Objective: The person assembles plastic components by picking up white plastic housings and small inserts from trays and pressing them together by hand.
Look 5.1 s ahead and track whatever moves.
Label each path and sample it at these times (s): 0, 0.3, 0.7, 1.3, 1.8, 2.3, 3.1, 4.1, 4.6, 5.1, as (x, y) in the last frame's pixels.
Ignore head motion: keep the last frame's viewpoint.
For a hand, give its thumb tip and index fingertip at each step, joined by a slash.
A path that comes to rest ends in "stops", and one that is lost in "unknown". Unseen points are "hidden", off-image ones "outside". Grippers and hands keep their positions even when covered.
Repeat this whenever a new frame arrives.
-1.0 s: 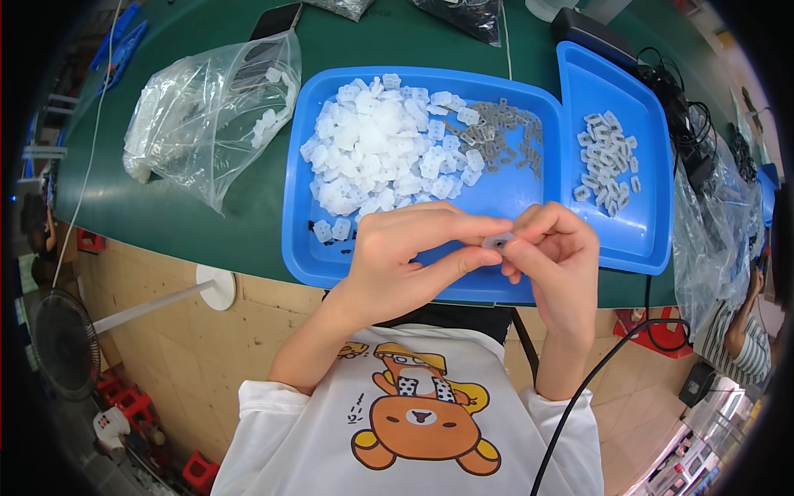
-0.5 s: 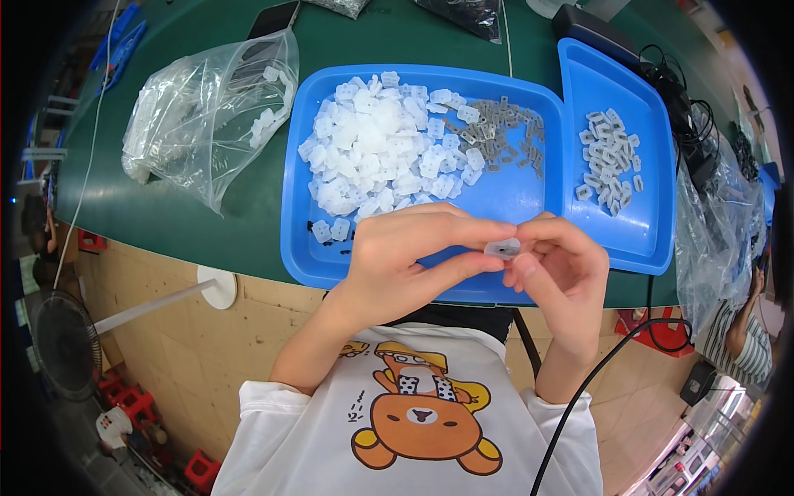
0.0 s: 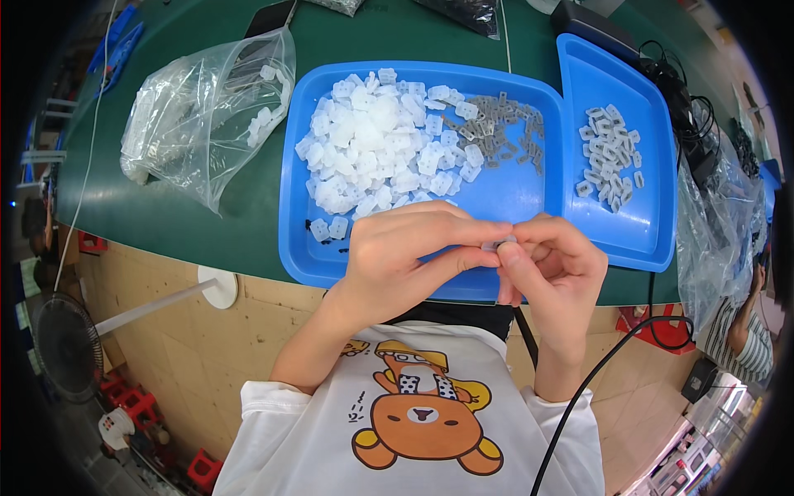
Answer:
translucent plastic housing with grey insert: (498, 246) (498, 248) (505, 266) (502, 271) (500, 270) (510, 260) (486, 261) (505, 251) (610, 209) hidden
left hand: (486, 256)/(496, 226) (486, 259)/(498, 230) (489, 276)/(502, 243) (491, 286)/(499, 250) (489, 286)/(497, 250) (486, 278)/(494, 241) (463, 263)/(471, 247) (476, 263)/(499, 228) (425, 186)/(449, 156) (443, 187)/(473, 172)
right hand: (499, 250)/(502, 238) (504, 250)/(502, 241) (529, 268)/(512, 251) (518, 278)/(510, 260) (516, 277)/(510, 268) (515, 271)/(513, 251) (482, 273)/(495, 244) (509, 266)/(511, 237) (608, 224)/(619, 210) (524, 268)/(526, 250)

